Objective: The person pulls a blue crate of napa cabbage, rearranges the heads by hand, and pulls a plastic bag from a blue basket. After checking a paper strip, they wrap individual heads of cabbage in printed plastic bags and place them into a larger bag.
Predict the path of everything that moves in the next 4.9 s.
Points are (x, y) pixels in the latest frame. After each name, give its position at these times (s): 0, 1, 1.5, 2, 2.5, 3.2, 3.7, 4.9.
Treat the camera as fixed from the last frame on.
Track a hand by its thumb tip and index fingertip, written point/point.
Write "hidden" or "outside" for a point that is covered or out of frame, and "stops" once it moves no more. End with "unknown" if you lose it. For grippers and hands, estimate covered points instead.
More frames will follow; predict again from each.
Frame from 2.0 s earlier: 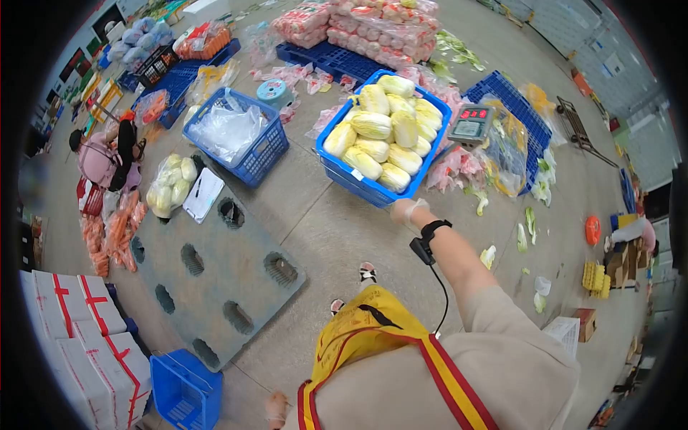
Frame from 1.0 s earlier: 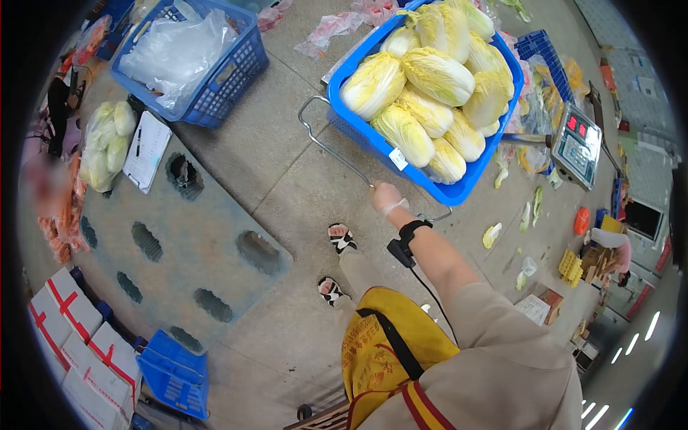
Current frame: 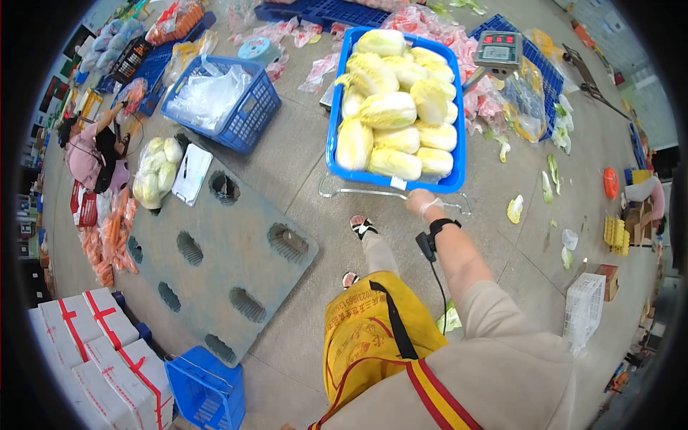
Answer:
blue crate of napa cabbage: (396, 110) (400, 220) (400, 225) (402, 271) stops
left hand: (304, 406)/(305, 406) (310, 421)/(308, 419) outside outside (323, 421)/(321, 415) outside outside outside
right hand: (408, 202)/(410, 202) (423, 321)/(424, 319) (420, 330)/(419, 329) (421, 375)/(420, 373) (448, 389)/(444, 385) (551, 307)/(547, 304) (616, 294)/(617, 294) (522, 232)/(512, 219)

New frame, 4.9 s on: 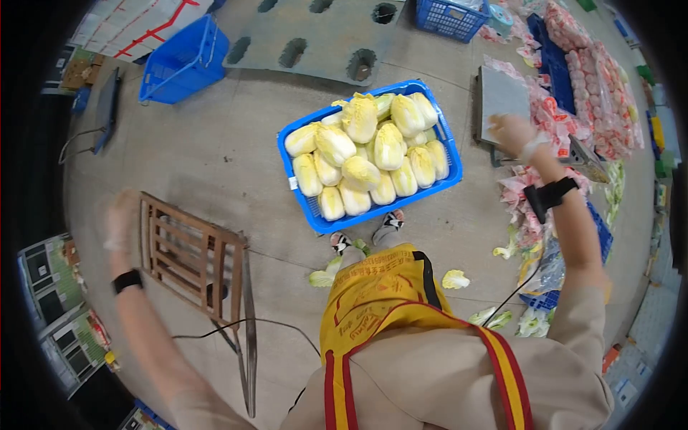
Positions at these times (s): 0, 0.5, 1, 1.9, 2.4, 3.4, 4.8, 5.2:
small yellow napa cabbage: (361, 173) (362, 170) (374, 175) (433, 143) stops
napa cabbage with loose frilly leaves: (359, 118) (359, 118) (359, 118) (359, 118) (359, 118) (361, 117) (362, 165) (364, 170)
left hand: (129, 196)/(130, 191) (349, 191)/(338, 185) (384, 180)/(378, 173) (423, 161)/(416, 151) (354, 108)/(341, 105) (364, 118)/(344, 108) (363, 180)/(350, 169) (326, 141)/(315, 146)
right hand: (489, 131)/(492, 126) (376, 177)/(380, 157) (391, 176)/(392, 157) (439, 144)/(446, 136) (408, 148)/(410, 144) (369, 121)/(378, 113) (362, 168)/(364, 151) (344, 147)/(352, 129)

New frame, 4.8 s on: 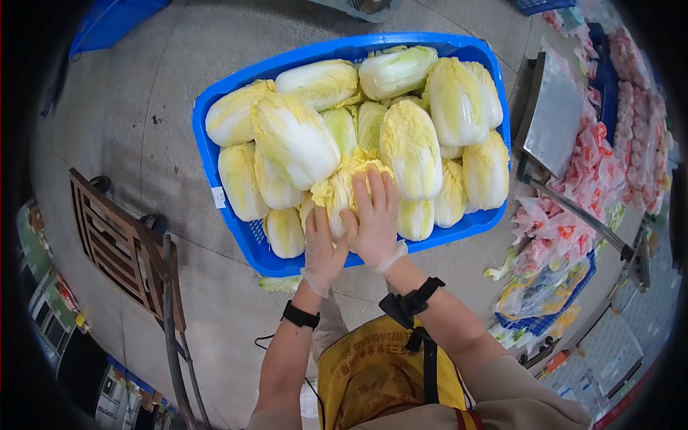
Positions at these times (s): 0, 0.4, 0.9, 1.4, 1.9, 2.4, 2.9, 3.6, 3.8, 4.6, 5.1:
napa cabbage with loose frilly leaves: (349, 196) (350, 210) (350, 210) (350, 210) (351, 213) (312, 276) (352, 216) stops
white and yellow napa cabbage: (296, 140) (294, 137) (342, 120) (350, 112) stops
left hand: (347, 229)/(323, 200) (276, 137)/(256, 135) (278, 125)/(259, 123) (319, 139)/(309, 103) (327, 227)/(324, 212) (315, 293)/(315, 277) (333, 226)/(319, 211) (338, 254)/(307, 225) (315, 299)/(304, 281) (328, 418)/(315, 411) (329, 395)/(324, 393)
right hand: (349, 212)/(359, 177) (313, 165)/(340, 116) (375, 120)/(344, 82) (378, 145)/(380, 103) (358, 233)/(368, 202) (330, 304)/(337, 249) (359, 230)/(382, 193) (385, 258)/(406, 223) (439, 291)/(435, 283) (483, 364)/(485, 358) (499, 377)/(498, 372)

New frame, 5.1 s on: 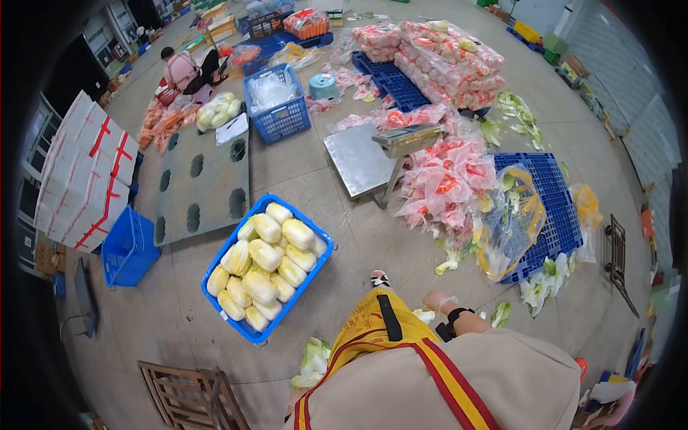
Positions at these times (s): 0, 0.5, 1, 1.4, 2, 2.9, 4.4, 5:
left hand: (306, 386)/(307, 390) (329, 290)/(331, 292) (290, 262)/(289, 269) (301, 152)/(295, 148) (264, 154)/(261, 158) (239, 76)/(241, 78) (243, 52)/(245, 54) (265, 53)/(267, 55)
right hand: (426, 304)/(429, 304) (468, 254)/(468, 254) (455, 233)/(455, 233) (445, 243)/(448, 247) (391, 199)/(391, 203) (294, 71)/(297, 74) (262, 38)/(264, 41) (291, 27)/(293, 28)

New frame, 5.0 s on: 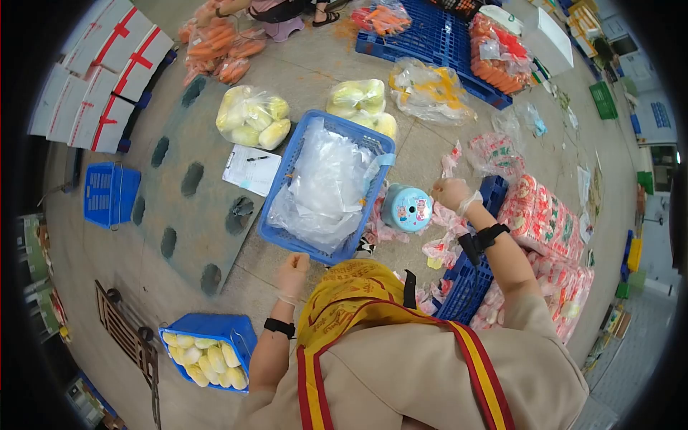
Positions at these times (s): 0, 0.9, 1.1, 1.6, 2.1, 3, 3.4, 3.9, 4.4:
large clear plastic bag: (312, 213) (312, 213) (305, 208) (305, 222) (307, 222) (282, 224) (338, 333) (398, 412) (408, 413)
left hand: (304, 255)/(305, 260) (314, 423)/(314, 426) (304, 350)/(303, 353) (300, 264)/(310, 263) (269, 277)/(266, 276) (302, 318)/(287, 313) (359, 377)/(362, 368) (430, 410)/(432, 403) (424, 410)/(426, 406)
right hand: (435, 194)/(437, 192) (338, 234)/(332, 227) (330, 242)/(325, 239) (319, 263)/(315, 261) (354, 226)/(355, 230) (319, 265)/(318, 272) (381, 339)/(376, 328) (429, 403)/(425, 394) (419, 405)/(420, 399)

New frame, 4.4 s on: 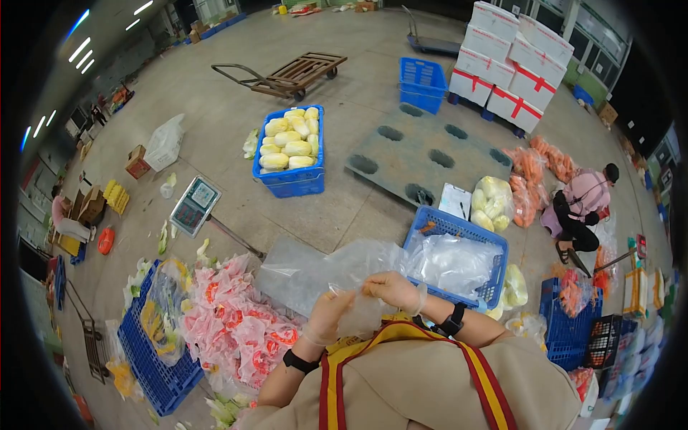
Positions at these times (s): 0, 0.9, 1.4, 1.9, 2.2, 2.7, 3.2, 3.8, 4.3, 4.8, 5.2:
large clear plastic bag: (355, 274) (341, 278) (351, 266) (384, 267) (355, 268) (320, 268) (331, 271) (307, 246) (357, 270) (353, 293) (360, 281)
left hand: (351, 294)/(355, 297) (335, 287)/(348, 285) (240, 317)/(239, 313) (338, 272)/(333, 253) (283, 312)/(285, 306) (258, 354)/(257, 345) (276, 357)/(278, 355) (269, 342)/(260, 339) (270, 301)/(276, 293) (293, 310)/(285, 320) (325, 316)/(306, 321)
right hand: (365, 287)/(362, 292) (376, 275)/(373, 277) (488, 207)/(483, 213) (429, 230)/(419, 210) (376, 196)/(364, 180) (356, 188)/(346, 177) (375, 201)/(373, 195) (382, 203)/(371, 200) (387, 231)/(391, 216) (445, 291)/(445, 286) (495, 304)/(494, 309)

